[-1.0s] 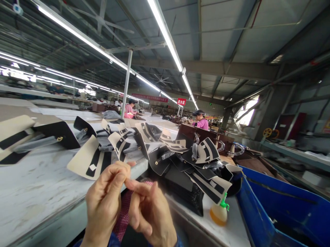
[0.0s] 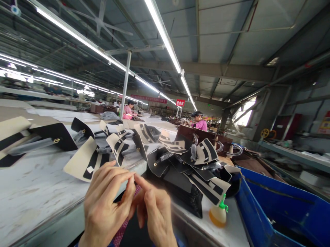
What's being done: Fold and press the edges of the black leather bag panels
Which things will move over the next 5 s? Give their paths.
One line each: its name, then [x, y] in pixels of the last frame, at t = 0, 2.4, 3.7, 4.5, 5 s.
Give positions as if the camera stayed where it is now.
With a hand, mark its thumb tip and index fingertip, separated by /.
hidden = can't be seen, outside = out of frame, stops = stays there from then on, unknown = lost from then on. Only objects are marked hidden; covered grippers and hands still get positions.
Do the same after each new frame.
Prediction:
right hand: [150, 186]/[130, 175] [171, 173]/[150, 184] [160, 184]/[139, 180] [165, 179]/[149, 187] [167, 175]/[153, 182]

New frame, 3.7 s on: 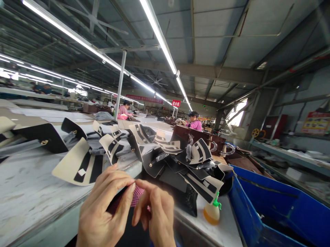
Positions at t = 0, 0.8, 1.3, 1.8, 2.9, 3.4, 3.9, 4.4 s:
left hand: [130, 184]/[134, 188] [116, 179]/[122, 183] [114, 179]/[114, 183] [135, 194]/[142, 194] [147, 193]/[154, 201] [142, 188]/[152, 189] [144, 192]/[146, 197] [145, 195]/[153, 202]
right hand: [154, 185]/[132, 181] [159, 180]/[143, 188] [162, 176]/[147, 183] [159, 169]/[149, 176] [162, 174]/[144, 176] [163, 173]/[149, 172] [172, 174]/[157, 170] [172, 178]/[159, 171]

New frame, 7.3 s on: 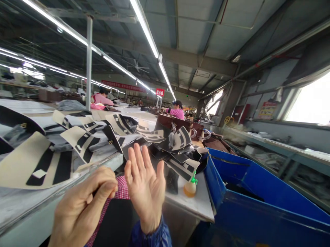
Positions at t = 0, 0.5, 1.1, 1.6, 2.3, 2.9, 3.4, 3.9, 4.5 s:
left hand: [111, 180]/[105, 199] [150, 189]/[155, 194] [155, 192]/[158, 201] [158, 201]/[162, 208] [155, 192]/[160, 195] [153, 196]/[155, 208] [136, 193]/[141, 200] [136, 187]/[132, 192] [122, 189]/[118, 193]
right hand: [163, 159]/[147, 147] [172, 160]/[157, 146] [189, 168]/[171, 147] [191, 162]/[176, 146] [190, 169]/[171, 146] [187, 161]/[175, 146] [152, 189]/[147, 182] [140, 182]/[135, 183] [137, 190]/[134, 197]

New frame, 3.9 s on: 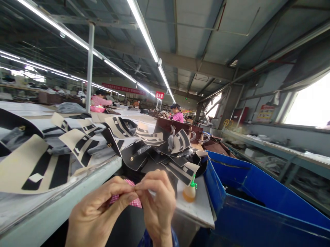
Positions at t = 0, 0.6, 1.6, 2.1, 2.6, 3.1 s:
left hand: [134, 192]/[130, 197] [119, 194]/[116, 198] [54, 208]/[115, 161] [94, 210]/[128, 162] [114, 228]/[125, 159] [119, 180]/[135, 161]
right hand: [138, 186]/[133, 188] [135, 196]/[131, 203] [129, 200]/[123, 185] [92, 220]/[98, 215] [136, 187]/[132, 204] [131, 175]/[128, 180]

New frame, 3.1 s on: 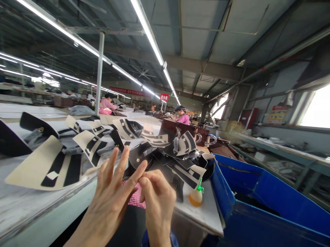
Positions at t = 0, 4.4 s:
black leather bag panel: [131, 227] outside
left hand: [128, 180]/[143, 163] outside
right hand: [140, 176]/[137, 181] outside

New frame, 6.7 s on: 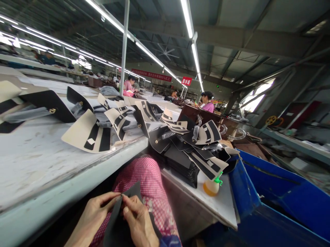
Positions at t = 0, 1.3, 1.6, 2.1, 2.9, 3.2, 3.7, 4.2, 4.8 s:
black leather bag panel: [120, 220] [121, 220] [121, 223] [122, 223] [121, 221] [123, 219] [126, 215] [131, 214] [132, 215]
left hand: [124, 197]/[121, 199] [123, 201]/[124, 203] [124, 201]/[125, 206] [123, 200]/[122, 207] [122, 201]/[119, 197] [116, 193]/[117, 185] [115, 193]/[119, 189] [130, 207]/[132, 201] [124, 200]/[127, 204]
right hand: [123, 206]/[114, 205] [122, 220]/[118, 201] [123, 219]/[118, 202] [124, 217]/[118, 202] [144, 202]/[136, 196] [142, 203]/[137, 202] [144, 200]/[143, 211] [149, 199]/[132, 203] [143, 211]/[126, 204]

